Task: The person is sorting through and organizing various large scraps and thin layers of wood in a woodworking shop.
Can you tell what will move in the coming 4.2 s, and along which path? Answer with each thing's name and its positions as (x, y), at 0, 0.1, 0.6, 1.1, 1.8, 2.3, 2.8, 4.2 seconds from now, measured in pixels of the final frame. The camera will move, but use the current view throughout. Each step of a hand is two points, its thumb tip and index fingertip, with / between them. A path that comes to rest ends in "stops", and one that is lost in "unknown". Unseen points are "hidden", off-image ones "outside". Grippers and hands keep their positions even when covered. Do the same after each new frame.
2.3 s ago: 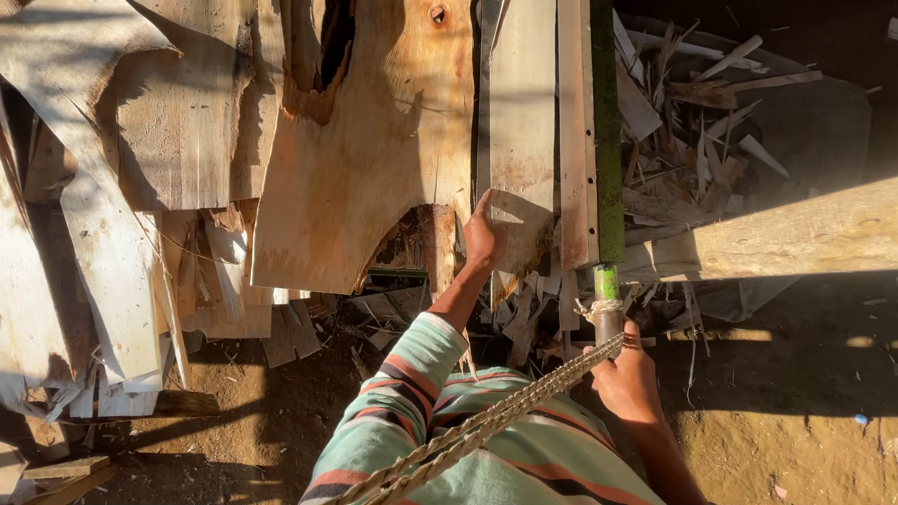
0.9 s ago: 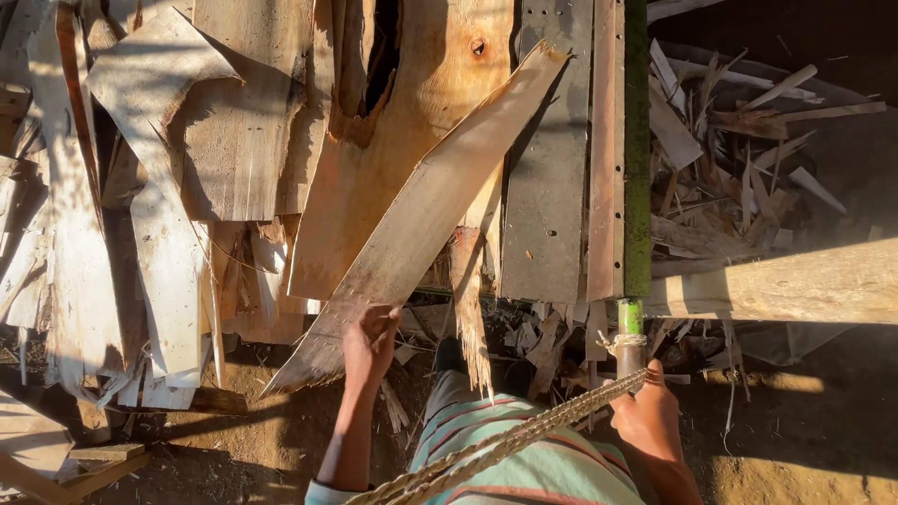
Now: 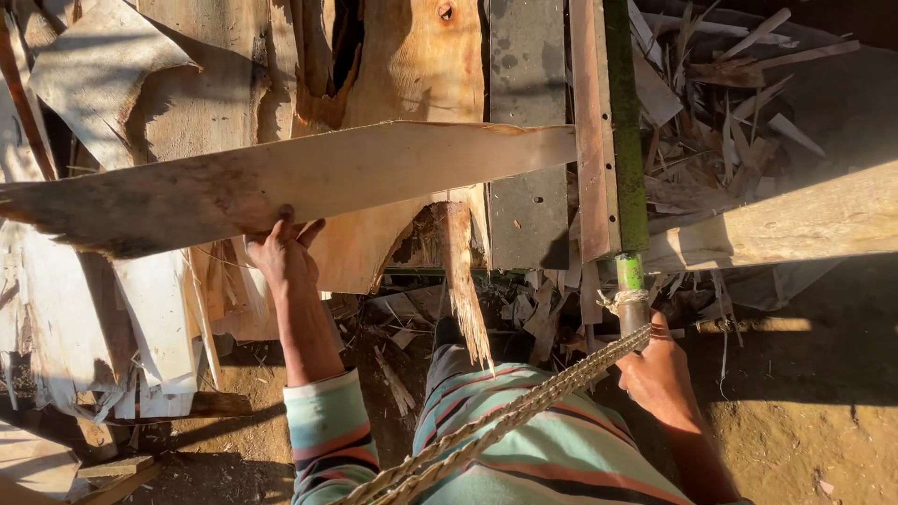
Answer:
long pale veneer strip: (288, 180) (288, 154) (319, 137) (333, 146) (484, 205) (410, 195) (341, 170) (349, 138)
green cutter lever with blade: (612, 133) (610, 140) (616, 149) (590, 140) (587, 123) (589, 137) (594, 147) (581, 153)
left hand: (285, 209)/(259, 203) (281, 184)/(256, 183) (289, 158)/(254, 173) (349, 158)/(333, 157) (466, 227)/(453, 204) (433, 225)/(431, 233) (372, 187)/(354, 189) (332, 151)/(322, 148)
right hand: (619, 350)/(632, 330) (614, 349)/(628, 332) (620, 366)/(639, 354) (599, 362)/(613, 344) (593, 355)/(609, 336) (600, 355)/(614, 337) (602, 352)/(620, 342) (585, 357)/(604, 346)

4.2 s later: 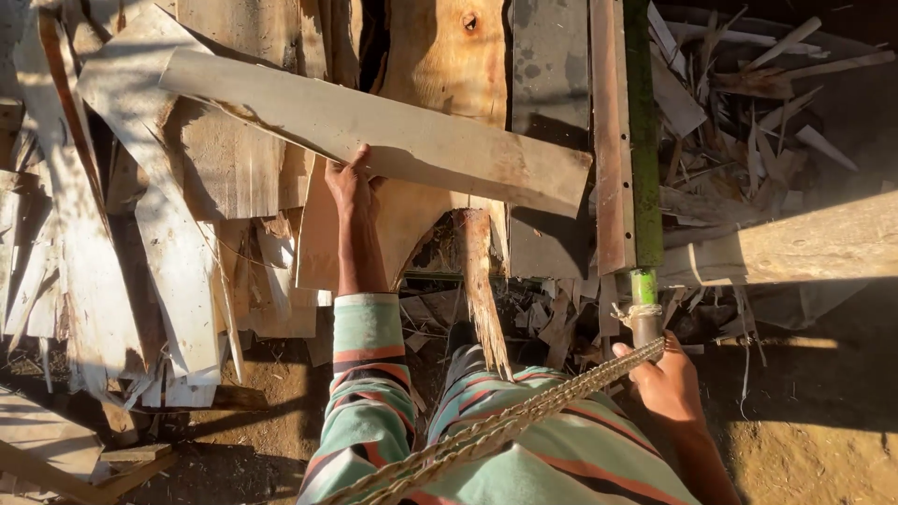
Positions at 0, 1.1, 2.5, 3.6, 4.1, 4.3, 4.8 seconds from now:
long pale veneer strip: (376, 133) (439, 191) (450, 170) outside stops
green cutter lever with blade: (629, 140) (599, 118) stops
narrow orange-brown veneer strip: (481, 274) (481, 274) (481, 274) (481, 274) (470, 261) (501, 269) (511, 253)
wide veneer sheet with knot: (428, 101) (428, 101) (428, 101) (313, 167) (343, 204) (384, 198) (412, 192)
left hand: (364, 145)/(353, 142) (365, 117)/(360, 118) (473, 351)/(470, 323) (309, 253)/(311, 246) (298, 258)/(317, 263) (327, 294)/(341, 301) (294, 295)/(302, 291)
right hand: (619, 350)/(638, 339) (538, 361)/(531, 344) (521, 334)/(513, 320) (471, 335)/(486, 311) (518, 347)/(513, 332) (550, 359)/(552, 342) (521, 296)/(526, 275)

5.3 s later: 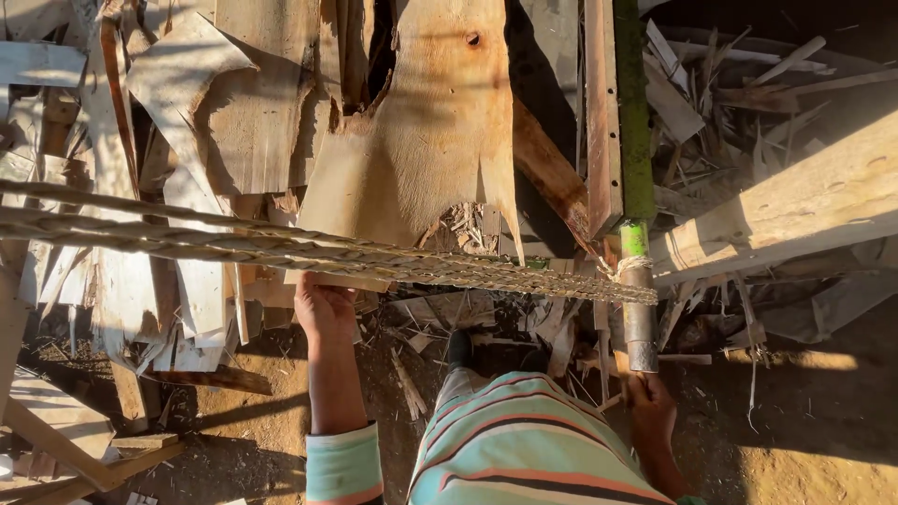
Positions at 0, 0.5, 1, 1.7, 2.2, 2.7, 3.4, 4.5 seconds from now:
green cutter lever with blade: (619, 112) (619, 112) (619, 112) (619, 112) (619, 112) (619, 112) (583, 85) (596, 86)
narrow orange-brown veneer strip: (564, 189) (581, 217) (575, 241) (536, 264) (399, 207) (411, 175) (427, 165) (475, 160)
wide veneer sheet with knot: (428, 151) (416, 169) (403, 163) stops
left hand: (305, 262)/(319, 258) (307, 284)/(311, 281) (527, 218)/(532, 223) (514, 250)/(513, 246) (377, 220)/(374, 216) (412, 189)/(408, 183) (418, 176)/(411, 169) (451, 263)/(436, 252)
right hand: (633, 377)/(626, 377) (625, 433)/(625, 432) outside/(649, 495) (648, 473)/(647, 463) (628, 361)/(626, 357) (650, 280)/(648, 258) (616, 293)/(634, 262) (608, 306)/(620, 298)

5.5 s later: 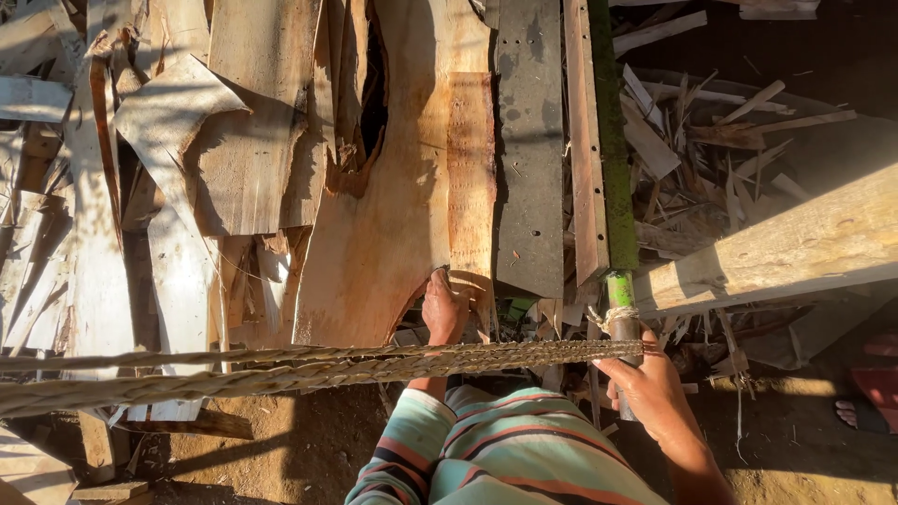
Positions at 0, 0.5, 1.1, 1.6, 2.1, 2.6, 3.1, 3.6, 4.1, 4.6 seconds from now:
green cutter lever with blade: (599, 143) (598, 140) (584, 154) (582, 170) (573, 152) (571, 151) (561, 150) (569, 156) (600, 160) (600, 160)
narrow orange-brown veneer strip: (471, 189) (502, 186) (536, 156) (546, 157) (533, 143) (532, 144) (530, 127) (525, 149) (487, 233) (353, 412)
left hand: (472, 292)/(443, 274) (494, 265)/(492, 256) (534, 233)/(529, 238) (542, 221)/(530, 228) (532, 220)/(520, 219) (535, 217)/(520, 212) (529, 214)/(518, 211) (521, 223)/(511, 215) (436, 296)/(436, 263) (244, 428)/(281, 433)
right hand: (600, 358)/(615, 343) (600, 357)/(613, 329) (601, 357)/(614, 329) (581, 358)/(599, 336) (600, 364)/(621, 335) (598, 357)/(622, 326) (560, 350)/(573, 340) (592, 365)/(601, 350) (591, 389)/(585, 364) (486, 315)/(483, 295)

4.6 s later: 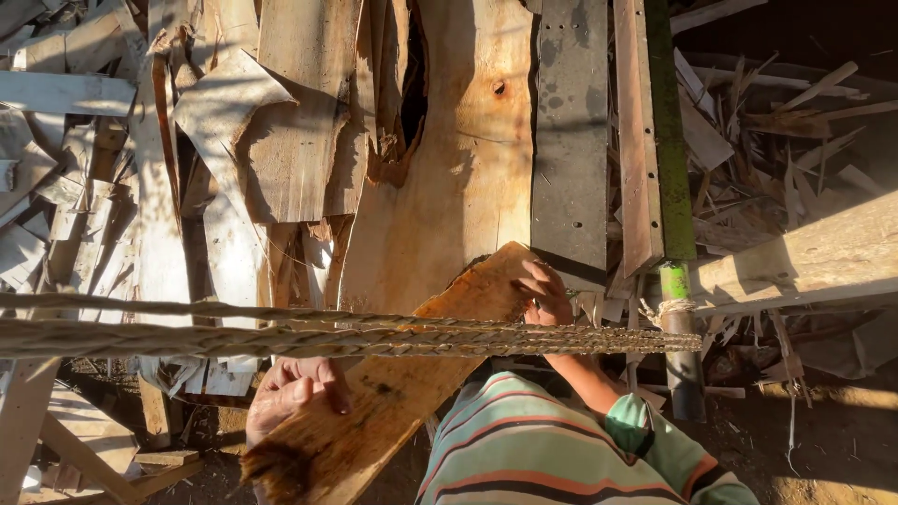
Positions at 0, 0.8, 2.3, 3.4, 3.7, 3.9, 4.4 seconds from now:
green cutter lever with blade: (652, 140) (652, 140) (622, 144) (645, 150) stops
narrow orange-brown veneer strip: (393, 379) (571, 228) (587, 141) (558, 217) (557, 226) (556, 226) (539, 255)
left hand: (295, 381)/(329, 388) (554, 316)/(548, 295) (572, 205)/(571, 198) (525, 302)/(525, 300) (533, 306)/(539, 304) (544, 322)/(545, 313) (513, 338)/(517, 341)
right hand: (522, 295)/(520, 274) (664, 332)/(643, 318) (611, 345)/(625, 331) (592, 319)/(589, 317) (586, 324)/(586, 315) (587, 325)/(580, 322) (560, 326)/(577, 289)

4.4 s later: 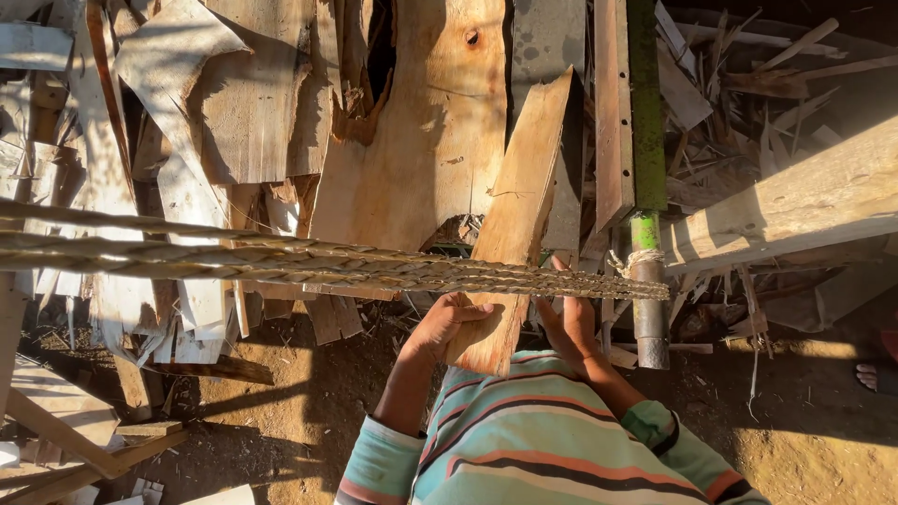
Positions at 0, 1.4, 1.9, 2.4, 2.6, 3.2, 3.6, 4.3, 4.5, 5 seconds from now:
narrow orange-brown veneer strip: (516, 224) (476, 237) (476, 220) (471, 195) (459, 186) (469, 190) (453, 177) (390, 151) (405, 168) (399, 159)
left hand: (490, 309)/(494, 312) (414, 318)/(434, 302) (442, 308)/(449, 271) (440, 302)/(448, 268) (442, 290)/(449, 267) (476, 229)/(475, 223) (463, 200)/(461, 191) (392, 161)/(389, 151) (415, 158)/(404, 169) (385, 139)/(384, 138)
right hand: (537, 296)/(555, 259) (496, 273)/(488, 263) (504, 248)/(521, 249) (501, 231)/(499, 230) (490, 227)/(491, 226) (512, 224)/(507, 219) (501, 205)/(499, 194) (520, 212)/(520, 206) (486, 239)/(490, 215) (492, 288)/(506, 295)

